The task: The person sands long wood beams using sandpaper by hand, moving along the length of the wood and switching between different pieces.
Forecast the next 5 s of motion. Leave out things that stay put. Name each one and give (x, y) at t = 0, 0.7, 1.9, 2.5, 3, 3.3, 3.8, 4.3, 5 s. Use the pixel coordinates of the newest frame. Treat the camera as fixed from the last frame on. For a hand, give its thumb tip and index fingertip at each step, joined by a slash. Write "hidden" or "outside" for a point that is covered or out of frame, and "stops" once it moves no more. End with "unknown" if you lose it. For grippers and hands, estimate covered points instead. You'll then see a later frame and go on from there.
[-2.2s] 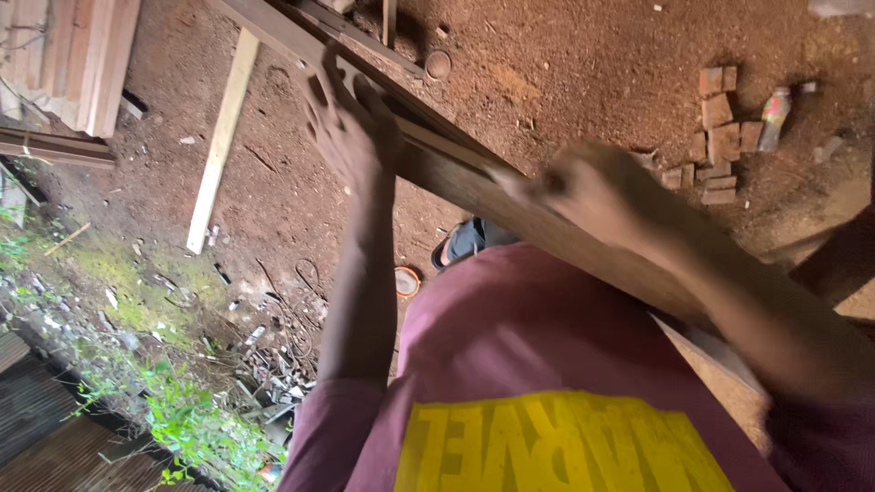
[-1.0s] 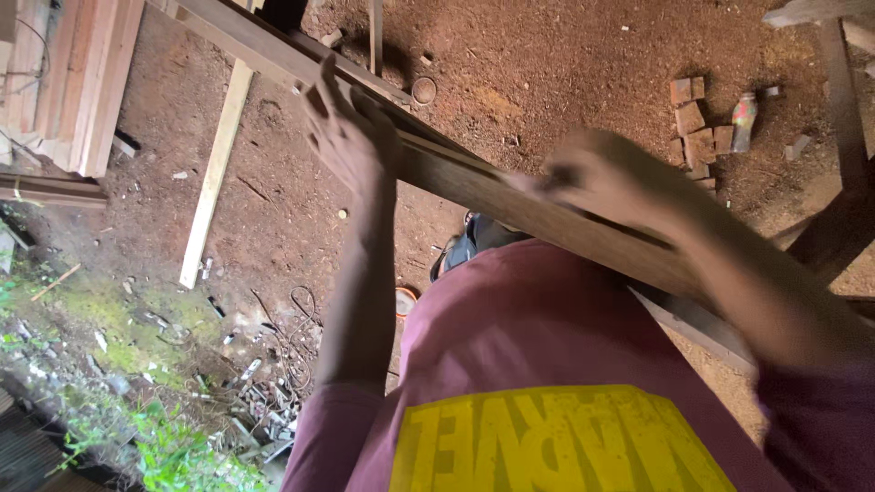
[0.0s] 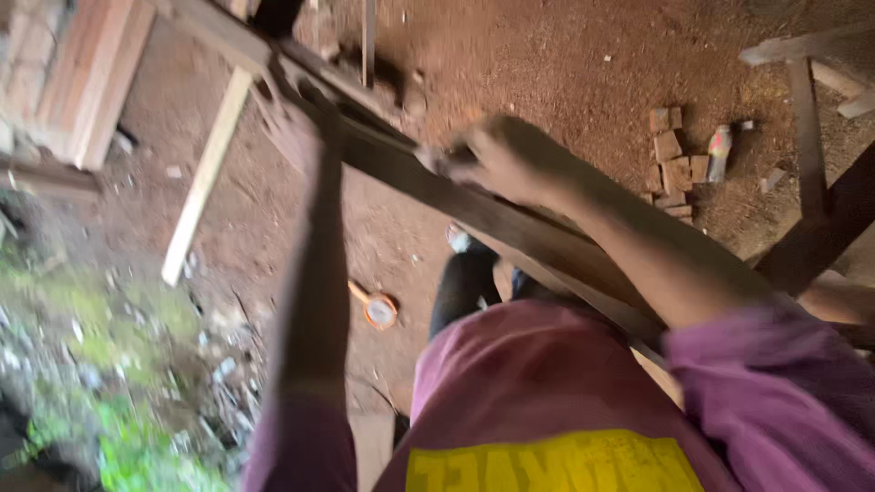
folded sheet of sandpaper: (446, 160) (491, 195) (508, 198) (488, 184) (588, 228) (410, 137) (628, 242) (410, 144) (669, 274)
long wooden plank with tapered end: (547, 243) (654, 291) (627, 274) (598, 273) (597, 277) (591, 266) (594, 270) (602, 276) (621, 284)
left hand: (289, 48)/(248, 14) (400, 140)/(339, 129) (394, 158)/(335, 157) (396, 161)/(337, 165) (400, 166)/(345, 168) (402, 172)/(349, 173) (409, 173)/(360, 172) (401, 173)/(351, 170) (494, 240)/(468, 186)
right hand: (459, 182)/(480, 175) (510, 209)/(524, 193) (523, 211)/(546, 198) (483, 186)/(535, 188) (589, 239)/(587, 210) (394, 150)/(423, 148) (629, 238)/(624, 225) (416, 151)/(415, 137) (658, 289)/(696, 281)

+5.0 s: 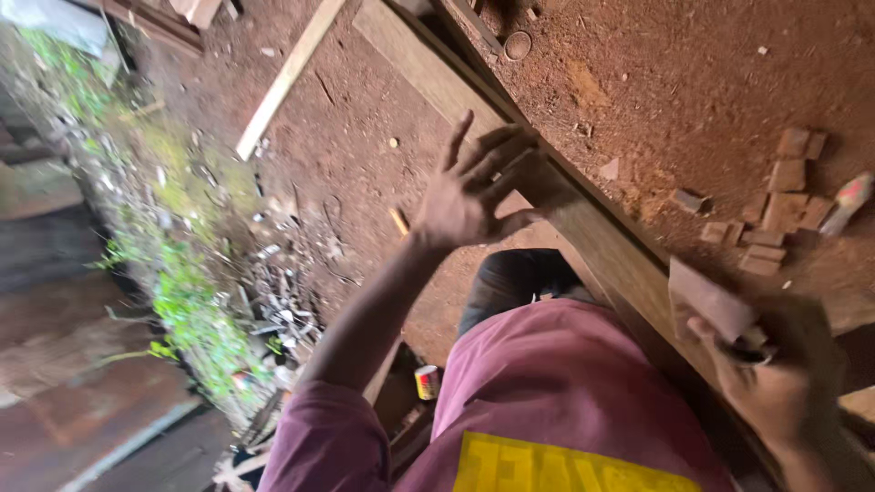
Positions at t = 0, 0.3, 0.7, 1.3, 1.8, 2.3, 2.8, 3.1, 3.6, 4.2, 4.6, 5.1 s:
folded sheet of sandpaper: (719, 312) (711, 296) (719, 295) (582, 180) (707, 331) (670, 289) (620, 210) (836, 379) (684, 246) (687, 265) (859, 448) (809, 417)
long wooden plank with tapered end: (663, 307) (663, 307) (663, 307) (645, 293) (683, 340) (682, 342) (676, 322) (682, 297) (690, 311) (774, 413) (768, 400) (788, 429)
left hand: (542, 213)/(536, 148) (472, 140)/(468, 81) outside outside (636, 107)/(607, 70) (607, 100)/(594, 80) (616, 102)/(600, 80) (638, 101)/(626, 84) (639, 70)/(630, 63) (691, 190)/(702, 150) (691, 175)/(666, 173) (681, 180)/(662, 182)
right hand: (699, 322)/(747, 329) (686, 308)/(720, 318) (712, 308)/(739, 295) (587, 201)/(597, 194) (723, 343)/(745, 343) (685, 323)/(700, 301) (618, 240)/(644, 235) (804, 380)/(821, 367) (699, 266)/(699, 257) (677, 284)/(699, 269) (865, 466)/outside (816, 441)/(833, 406)

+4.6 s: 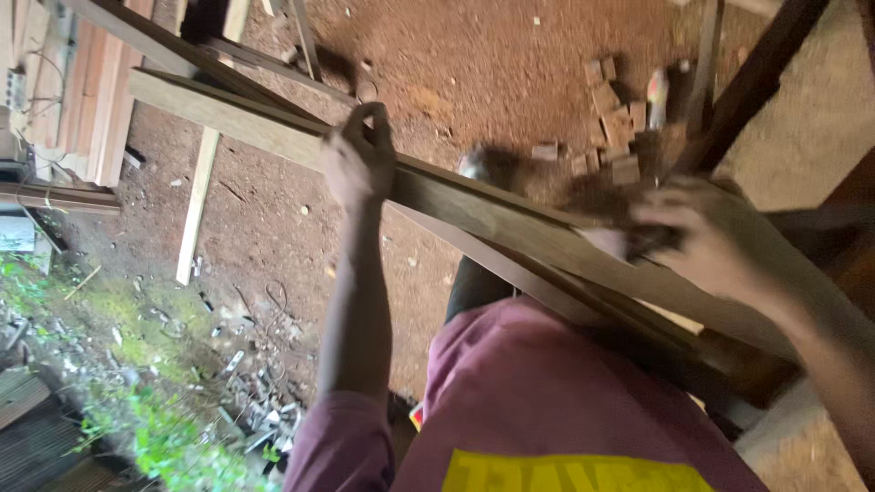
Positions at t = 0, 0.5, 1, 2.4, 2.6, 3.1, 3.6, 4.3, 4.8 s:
folded sheet of sandpaper: (629, 241) (573, 232) (490, 199) (611, 262) (768, 322) (664, 300) (645, 281) (688, 306) (838, 367)
long wooden plank with tapered end: (526, 230) (530, 240) (541, 245) (547, 254) (552, 258) (559, 259) (553, 258) (558, 259) (549, 257)
left hand: (379, 92)/(381, 103) (370, 97)/(375, 108) (366, 95)/(363, 102) (567, 195)/(570, 167) (591, 194)/(595, 172) (583, 188)/(582, 168) (591, 190)/(587, 173) (574, 187)/(571, 177) (568, 189)/(556, 181)
right hand: (643, 253)/(632, 215) (588, 248)/(579, 214) (507, 200)/(508, 194) (638, 261)/(631, 255) (774, 318)/(779, 303) (697, 288)/(685, 281) (667, 278)/(667, 269) (724, 305)/(715, 302) (873, 370)/outside

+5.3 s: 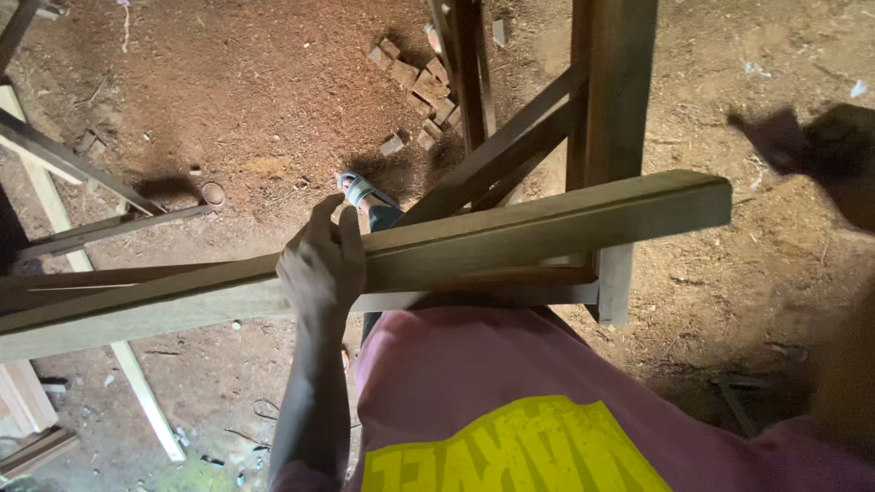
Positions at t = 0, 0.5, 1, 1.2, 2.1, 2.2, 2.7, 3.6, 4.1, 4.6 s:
folded sheet of sandpaper: (777, 139) (507, 223) (407, 253) (610, 212) (283, 272) (273, 277) (382, 242) (374, 241) (380, 231) (395, 225)
long wooden plank with tapered end: (390, 260) (370, 273) (329, 291) (313, 284) (303, 257) (301, 258) (296, 258) (357, 246) (378, 212) (391, 202)
left hand: (347, 215)/(337, 203) (383, 272)/(373, 213) (335, 283)/(337, 210) (296, 298)/(247, 232) (279, 281)/(245, 245) (274, 280)/(242, 243) (283, 293)/(245, 237) (371, 284)/(363, 248) (406, 271)/(376, 216) (392, 267)/(392, 222)
right hand: (739, 166)/(741, 148) (539, 252)/(542, 211) (411, 292)/(413, 249) (569, 226)/(619, 186) (292, 291)/(276, 262) (282, 300)/(261, 271) (368, 273)/(369, 241) (469, 239)/(465, 233) (459, 169)/(486, 160) (475, 168)/(505, 177)

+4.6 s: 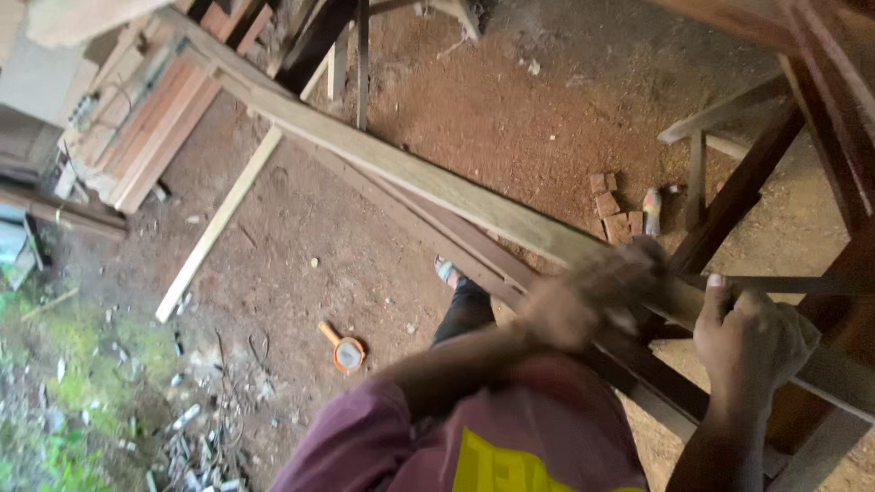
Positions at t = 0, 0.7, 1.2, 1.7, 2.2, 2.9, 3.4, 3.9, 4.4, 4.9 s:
folded sheet of sandpaper: (632, 271) (416, 154) (381, 144) (373, 126) (393, 142) (349, 115) (394, 153) (392, 144) (414, 143) (426, 160)
long wooden plank with tapered end: (602, 260) (566, 235) (551, 225) (517, 205) (508, 199) (500, 202) (498, 208) (503, 199) (513, 202) (521, 210)
left hand: (591, 299)/(633, 266) (429, 178)/(427, 136) (391, 171)/(394, 130) (385, 156)/(384, 119) (361, 163)/(381, 131) (348, 135)/(364, 122) (369, 168)/(392, 144) (376, 176)/(402, 150) (422, 185)/(425, 150) (411, 186)/(416, 154)
right hand: (713, 286)/(722, 315) (579, 238)/(600, 213) (553, 224)/(573, 201) (499, 181)/(528, 178) (477, 165)/(496, 185) (470, 167)/(493, 192) (469, 166)/(496, 190) (462, 199)/(519, 174) (471, 169)/(519, 186) (484, 153)/(514, 162)

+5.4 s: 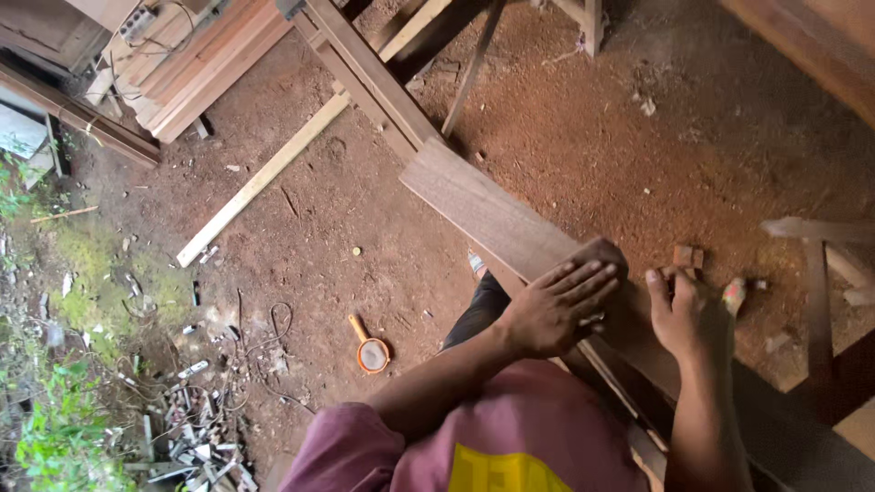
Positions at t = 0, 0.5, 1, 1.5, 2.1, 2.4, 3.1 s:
folded sheet of sandpaper: (597, 269) (579, 249) (589, 245) (542, 211) (598, 263) (460, 178) (547, 217)
left hand: (591, 315)/(604, 280) (566, 277)/(586, 243) (573, 267)/(597, 236) (547, 232)/(563, 200) (587, 271)/(593, 228) (500, 205)/(492, 165) (560, 255)/(563, 209)
right hand: (649, 269)/(660, 276) (645, 271)/(656, 276) (658, 267)/(659, 253) (688, 270)/(685, 240) (699, 272)/(683, 242) (691, 272)/(681, 249) (654, 268)/(666, 245)

